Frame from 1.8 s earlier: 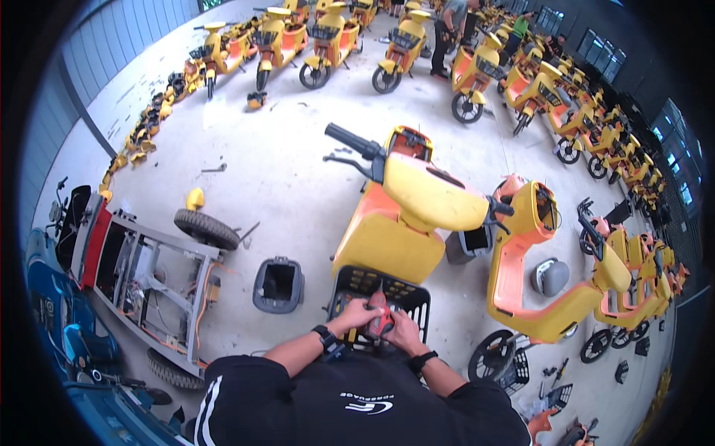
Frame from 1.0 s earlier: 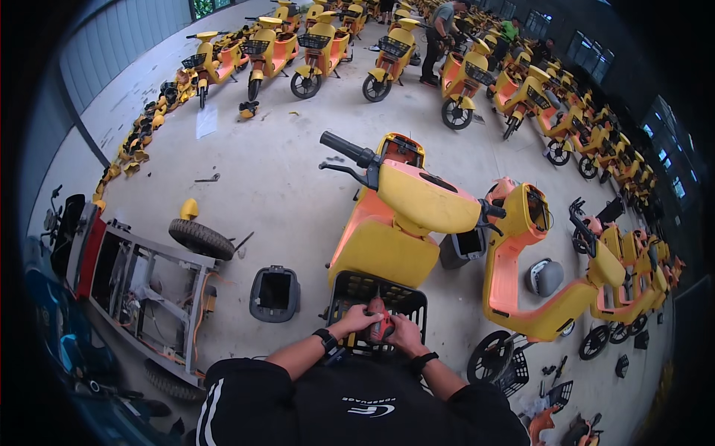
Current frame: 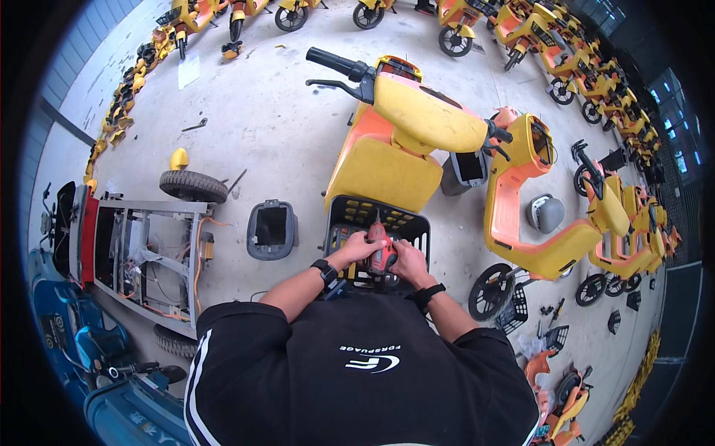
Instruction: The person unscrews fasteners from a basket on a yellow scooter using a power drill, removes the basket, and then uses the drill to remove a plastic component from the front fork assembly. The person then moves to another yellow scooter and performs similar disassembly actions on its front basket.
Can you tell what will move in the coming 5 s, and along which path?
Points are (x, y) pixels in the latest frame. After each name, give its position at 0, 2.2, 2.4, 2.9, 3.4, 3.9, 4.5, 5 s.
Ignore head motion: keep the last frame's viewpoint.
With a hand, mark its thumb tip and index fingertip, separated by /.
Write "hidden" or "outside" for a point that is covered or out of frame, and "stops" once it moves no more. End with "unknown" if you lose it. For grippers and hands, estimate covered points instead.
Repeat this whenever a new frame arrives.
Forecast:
red cordless power drill: (380, 246) (370, 247) (371, 249) (372, 250) (373, 255) (374, 264) (379, 257) (379, 252)
left hand: (386, 241)/(376, 242) (379, 241)/(371, 240) (381, 242)/(375, 243) (380, 242)/(374, 243) (371, 205)/(375, 214) (308, 182)/(314, 186) (371, 239)/(365, 233) (384, 246)/(377, 248)
right hand: (392, 262)/(393, 243) (380, 263)/(388, 252) (384, 264)/(389, 253) (385, 264)/(388, 252) (393, 268)/(393, 254) stops

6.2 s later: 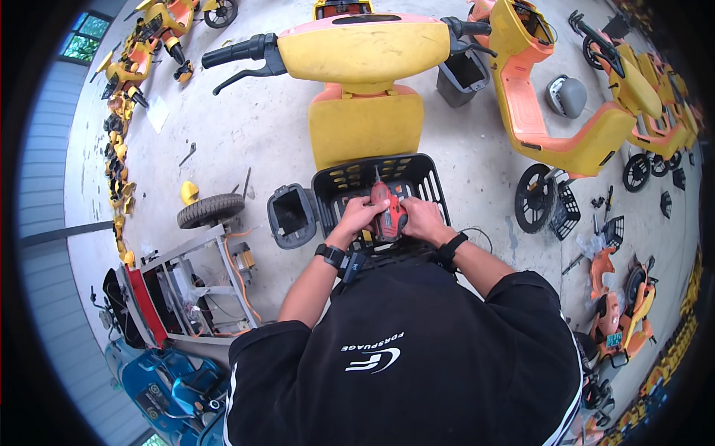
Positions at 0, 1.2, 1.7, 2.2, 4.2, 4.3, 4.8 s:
red cordless power drill: (387, 211) (402, 227) (386, 228) (408, 209) (397, 230) (389, 225) (389, 222)
black plastic scooter basket: (379, 207) (379, 207) (379, 207) (378, 210) (380, 216) (377, 221) (377, 224)
left hand: (390, 200)/(386, 203) (374, 187)/(375, 193) (315, 192)/(297, 184) (349, 242)/(331, 219) (336, 208)/(329, 204) (334, 215)/(328, 211) (331, 215)/(329, 213)
right hand: (405, 223)/(406, 210) (426, 236)/(424, 221) (406, 237)/(405, 221) (424, 224)/(426, 208) (415, 246)/(416, 224) (409, 241)/(410, 223) (409, 235)/(409, 216)

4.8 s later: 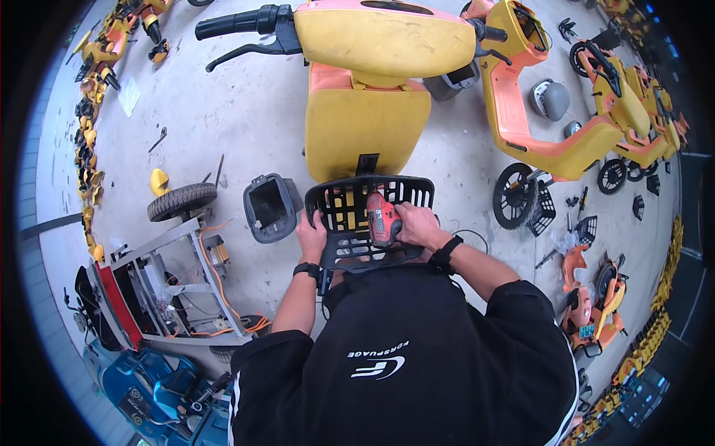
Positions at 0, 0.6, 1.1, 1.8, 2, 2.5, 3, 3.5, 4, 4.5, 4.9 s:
left hand: (319, 211)/(316, 209) (318, 209)/(317, 208) (318, 209)/(317, 208) (317, 208)/(315, 207) (318, 207)/(317, 207) (317, 209)/(315, 206) (366, 221)/(358, 219) (380, 198)/(376, 205) (378, 207)/(373, 215) (376, 206)/(376, 212) (377, 203)/(376, 211)

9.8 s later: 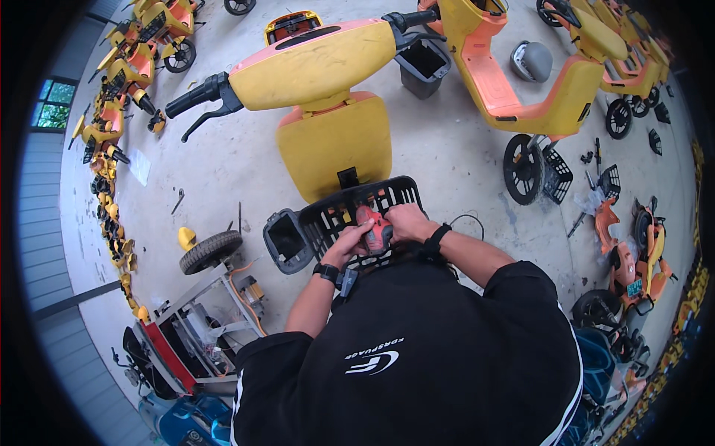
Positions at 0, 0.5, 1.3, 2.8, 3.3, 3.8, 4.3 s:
red cordless power drill: (374, 229) (376, 229) (381, 232) (369, 235) (365, 236) (415, 256) (502, 305)
black plastic scooter basket: (362, 222) (362, 222) (362, 222) (362, 222) (358, 226) (374, 229) (434, 221)
left hand: (373, 219)/(378, 229) (375, 222)/(381, 229) (379, 225)/(383, 235) (366, 228)/(368, 239) (329, 238)/(325, 234) (340, 249)/(337, 248) (389, 227)/(381, 224)
right hand: (396, 239)/(394, 224) (398, 239)/(394, 220) (402, 242)/(397, 223) (389, 247)/(383, 225) (386, 245)/(379, 223) (433, 275)/(432, 249) (494, 307)/(496, 310)

